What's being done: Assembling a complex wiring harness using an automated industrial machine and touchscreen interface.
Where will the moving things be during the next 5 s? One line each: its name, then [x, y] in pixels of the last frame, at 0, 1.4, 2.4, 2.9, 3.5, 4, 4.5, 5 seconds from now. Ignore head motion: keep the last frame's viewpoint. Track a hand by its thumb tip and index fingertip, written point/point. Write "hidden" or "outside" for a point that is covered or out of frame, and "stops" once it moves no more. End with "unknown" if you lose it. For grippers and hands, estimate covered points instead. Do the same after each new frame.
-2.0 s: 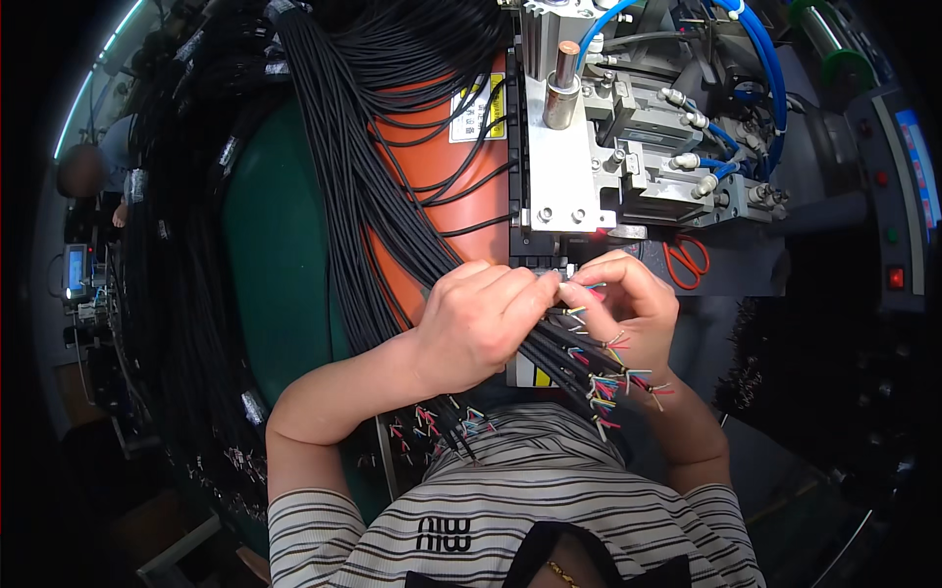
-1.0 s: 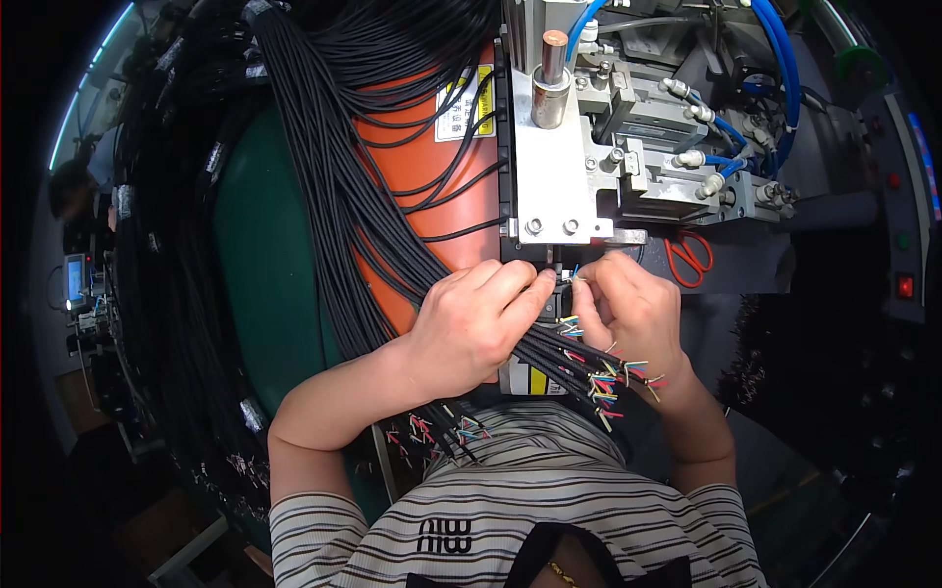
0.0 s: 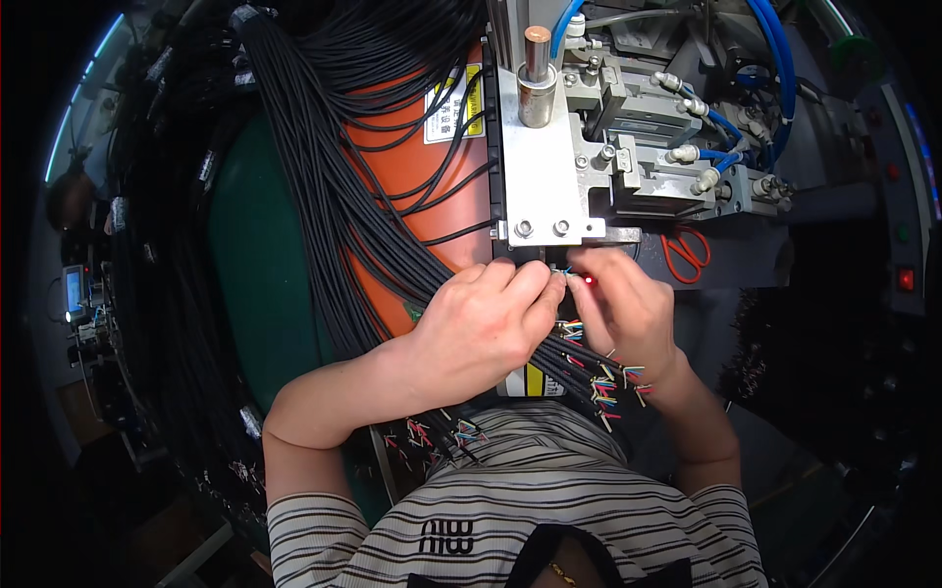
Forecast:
bundle of black cables: [397, 253] [402, 251] [398, 250] [399, 248] [399, 248] [398, 249] [393, 242] [357, 228]
black cable with colored wire ends: [556, 272] [466, 240] [466, 240] [466, 240] [466, 240] [466, 240] [466, 240] hidden
black cable with colored wire ends: hidden [555, 293] [558, 279] [545, 277] [557, 278] [557, 278] [556, 271] [512, 255]
left hand: [529, 317]/[549, 281] [535, 322]/[543, 285] [525, 331]/[551, 273] [520, 329]/[548, 274] [524, 329]/[548, 274] [525, 324]/[561, 283] [514, 317]/[542, 275] [477, 295]/[488, 258]
right hand: [574, 275]/[576, 268] [563, 299]/[561, 286] [580, 284]/[586, 282] [578, 279]/[581, 278] [577, 279]/[580, 278] [581, 280]/[581, 275] [575, 266]/[581, 265] [551, 325]/[542, 286]

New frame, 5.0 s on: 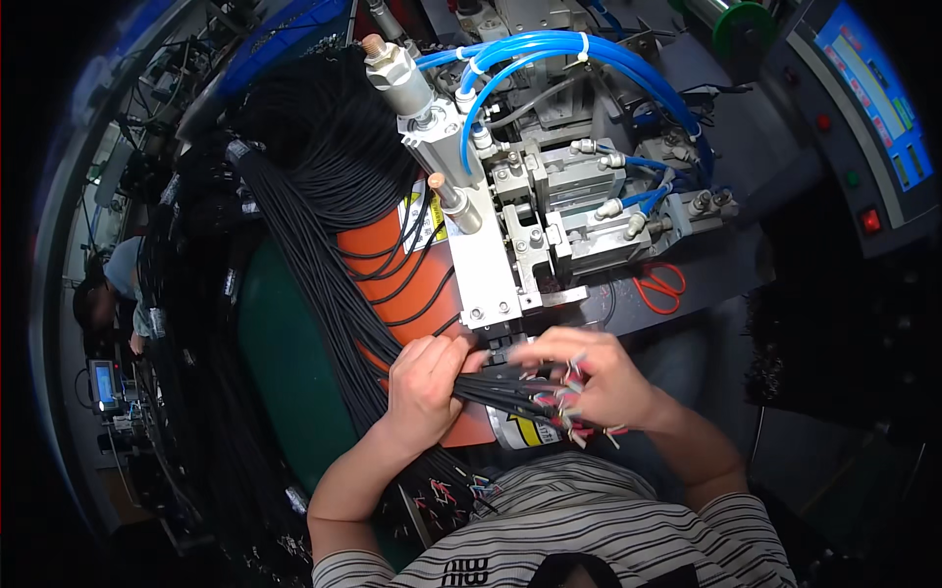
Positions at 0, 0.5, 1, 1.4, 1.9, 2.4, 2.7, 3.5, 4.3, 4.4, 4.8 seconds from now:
bundle of black cables: [365, 326] [378, 339] [389, 335] [394, 338] [396, 333] [394, 337] [397, 337] [379, 330] [378, 343] [378, 342] [390, 337]
black cable with colored wire ends: [475, 329] [435, 324] [435, 324] [435, 324] [435, 324] [435, 324] [435, 324] [435, 324] hidden hidden hidden
black cable with colored wire ends: hidden [511, 356] [526, 353] [524, 355] [526, 359] [526, 342] [519, 345] [508, 343] [444, 326] stops
left hand: [472, 366]/[473, 334] [506, 373]/[501, 355] [507, 382]/[513, 349] [513, 380]/[515, 348] [519, 381]/[515, 364] [505, 379]/[515, 338] [511, 392]/[527, 340] [467, 371]/[485, 337] [514, 379]/[510, 358] [515, 375]/[509, 355] [520, 381]/[523, 345]
right hand: [533, 378]/[515, 348] [533, 362]/[522, 350] [550, 334]/[535, 342] [540, 357]/[533, 333] [546, 356]/[528, 352] [551, 341]/[554, 338] [551, 337]/[551, 334] [551, 333]/[555, 331] [539, 354]/[528, 334] [541, 349]/[533, 326] [535, 355]/[528, 340]

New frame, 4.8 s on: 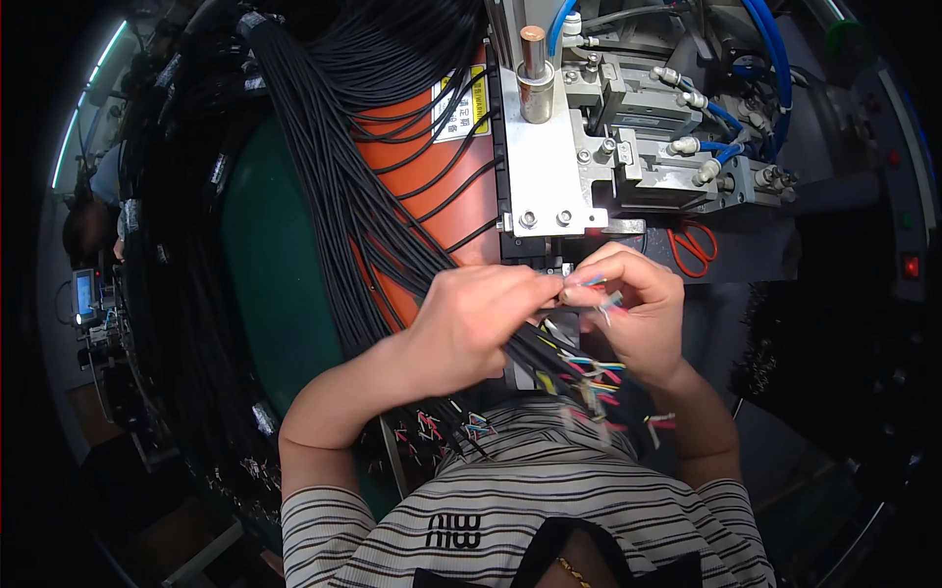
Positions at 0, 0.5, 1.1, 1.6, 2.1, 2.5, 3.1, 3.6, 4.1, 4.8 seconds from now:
bundle of black cables: [397, 243] [395, 247] [393, 249] [396, 250] [400, 248] [400, 249] [395, 247] [369, 244] [390, 244] [396, 234]
black cable with colored wire ends: [565, 285] [556, 291] [559, 275] [547, 272] [551, 272] [560, 269] [561, 268] [479, 227] [471, 235] [471, 235]
left hand: [542, 319]/[558, 277] [533, 326]/[540, 296] [528, 325]/[547, 267] [531, 332]/[560, 270] [530, 325]/[562, 268] [531, 312]/[560, 269] [532, 311]/[554, 273] [487, 297]/[507, 258] [544, 306]/[550, 278] [551, 294]/[546, 285]
right hand: [568, 292]/[564, 273] [579, 284]/[566, 280] [584, 279]/[588, 276] [582, 275]/[585, 270] [581, 276]/[584, 269] [581, 280]/[581, 266] [586, 265]/[586, 259] [573, 303]/[571, 266] [588, 282]/[567, 266] [584, 281]/[569, 271]

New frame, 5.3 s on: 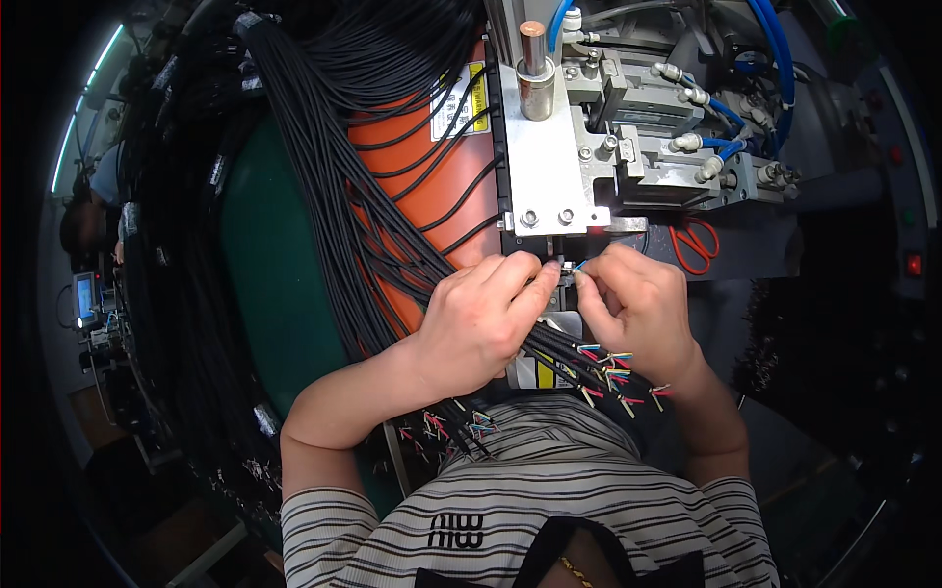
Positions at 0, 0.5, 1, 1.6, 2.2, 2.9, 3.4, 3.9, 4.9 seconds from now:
bundle of black cables: [395, 247] [397, 248] [392, 248] [357, 201] [359, 233] [377, 245] [381, 251] [384, 246] [384, 258]
black cable with colored wire ends: [564, 272] [556, 272] [557, 266] [532, 271] [468, 244] stops
left hand: [529, 319]/[551, 267] [532, 319]/[569, 273] [537, 305]/[565, 265] [470, 301]/[501, 270] [521, 308]/[527, 276] [534, 314]/[549, 283] [529, 318]/[554, 284] [549, 329]/[553, 304] [518, 310]/[548, 265]
right hand: [588, 276]/[591, 275] [582, 274]/[585, 269] [586, 271]/[587, 255] [575, 271]/[578, 267] [559, 306]/[541, 280] [587, 272]/[570, 261] [593, 282]/[569, 275] [584, 287]/[579, 281] [583, 274]/[587, 271]

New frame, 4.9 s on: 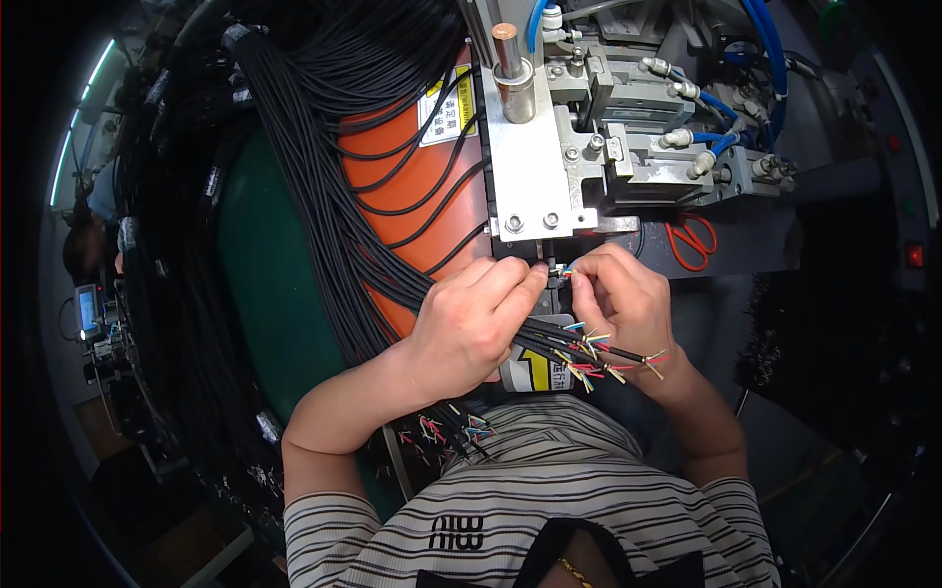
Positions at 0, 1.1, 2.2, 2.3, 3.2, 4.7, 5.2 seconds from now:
bundle of black cables: [377, 265] [381, 264] [365, 259] [367, 258] [377, 253] [381, 267] [356, 257]
black cable with colored wire ends: [553, 275] [558, 268] [472, 248] [472, 248] [472, 248] [472, 248] hidden
black cable with colored wire ends: hidden hidden [547, 290] [555, 286] [559, 280] [559, 272] [507, 254]
left hand: [512, 312]/[540, 267] [525, 317]/[557, 268] [521, 307]/[525, 274] [529, 310]/[537, 279] [541, 296]/[544, 280] [531, 314]/[554, 272] [481, 291]/[500, 257]
right hand: [577, 274]/[581, 271] [581, 273]/[577, 264] [571, 301]/[554, 282] [572, 291]/[561, 269] [580, 280]/[561, 275] [582, 267]/[583, 264] [590, 259]/[593, 260]

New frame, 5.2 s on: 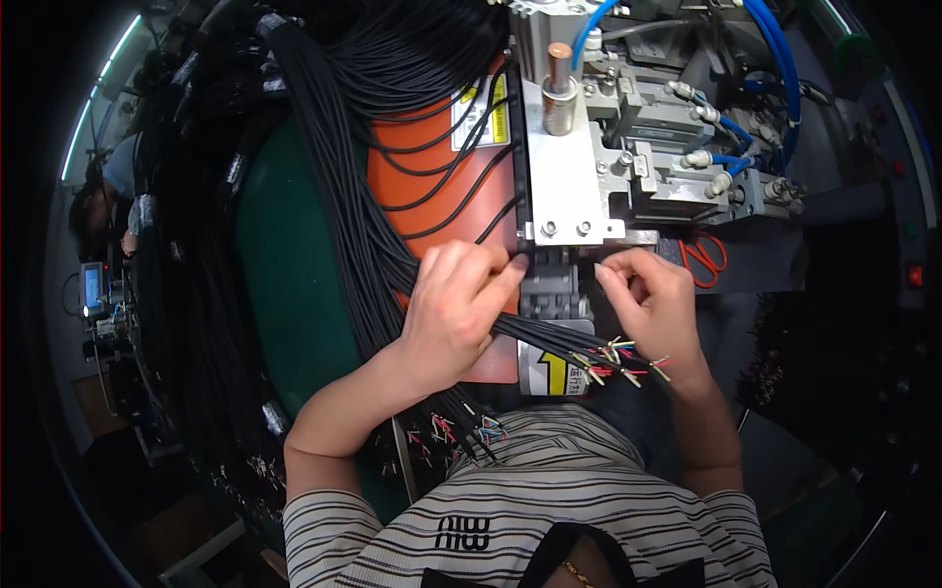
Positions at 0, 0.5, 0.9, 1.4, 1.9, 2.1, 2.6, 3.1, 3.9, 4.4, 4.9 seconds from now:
bundle of black cables: [380, 253] [382, 269] [383, 269] [383, 272] [386, 268] [383, 269] [388, 275] [390, 266] [392, 277] stops
black cable with colored wire ends: [527, 257] [478, 239] stops
black cable with colored wire ends: hidden hidden hidden [583, 288] [581, 306] [579, 317] [578, 295] [578, 306] [576, 285] [564, 280] [579, 275]
left hand: [500, 293]/[522, 261] [524, 329]/[548, 290] [539, 308]/[552, 278] [544, 318]/[555, 291] [548, 329]/[551, 330] [541, 343]/[557, 331] [540, 324]/[560, 290] [549, 349]/[548, 322] [529, 324]/[574, 278] [531, 325]/[578, 277] [544, 323]/[579, 270]
right hand: [606, 269]/[609, 269] [576, 326]/[563, 283] [586, 310]/[573, 280] [600, 291]/[586, 278] [599, 303]/[573, 288] [593, 325]/[574, 311] [587, 298]/[579, 278] [592, 304]/[573, 294] [593, 286]/[600, 285] [594, 281]/[598, 278] [601, 278]/[600, 271]

